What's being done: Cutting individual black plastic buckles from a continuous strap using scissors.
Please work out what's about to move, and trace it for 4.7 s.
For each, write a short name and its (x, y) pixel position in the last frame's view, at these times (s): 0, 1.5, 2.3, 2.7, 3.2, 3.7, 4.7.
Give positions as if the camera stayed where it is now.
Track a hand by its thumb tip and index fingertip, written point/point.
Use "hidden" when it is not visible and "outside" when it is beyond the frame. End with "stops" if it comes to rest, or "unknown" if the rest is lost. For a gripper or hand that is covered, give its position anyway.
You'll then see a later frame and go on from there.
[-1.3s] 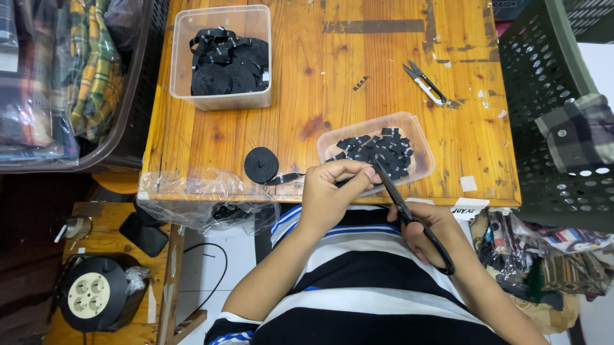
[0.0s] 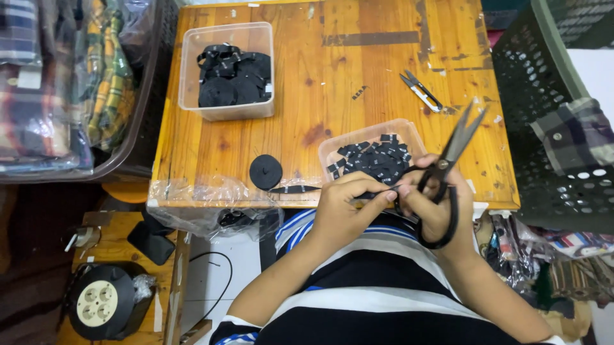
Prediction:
large black scissors: (441, 171) (410, 211) (407, 210) (407, 210) (407, 211) (407, 208) (459, 162)
left hand: (393, 194)/(394, 191) (383, 185)/(383, 178) (382, 184)/(383, 177) (383, 185)/(384, 178) (381, 184)/(383, 178) (376, 180)/(379, 176) (387, 191)/(389, 189)
right hand: (399, 187)/(418, 164) (404, 220)/(389, 221) (403, 219)/(391, 224) (401, 217)/(392, 226) (400, 218)/(393, 228) (402, 215)/(395, 226) (417, 181)/(438, 156)

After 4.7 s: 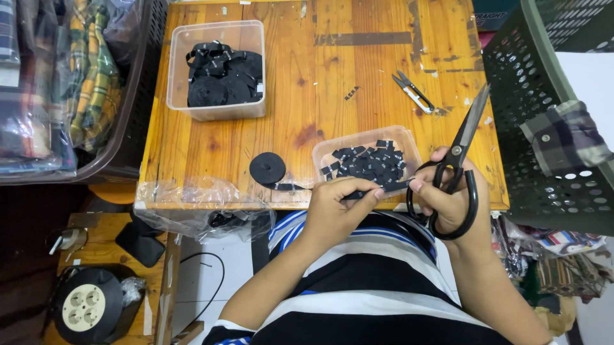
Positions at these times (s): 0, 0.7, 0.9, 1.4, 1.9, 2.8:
large black scissors: (453, 163) (425, 235) (415, 224) (404, 215) (400, 213) (398, 212)
left hand: (381, 192)/(384, 190) (363, 179)/(364, 177) (369, 182)/(373, 181) stops
right hand: (411, 181)/(432, 156) (445, 255)/(400, 236) (446, 243)/(389, 229) (425, 236)/(378, 217) (414, 231)/(380, 224) (410, 228)/(385, 228)

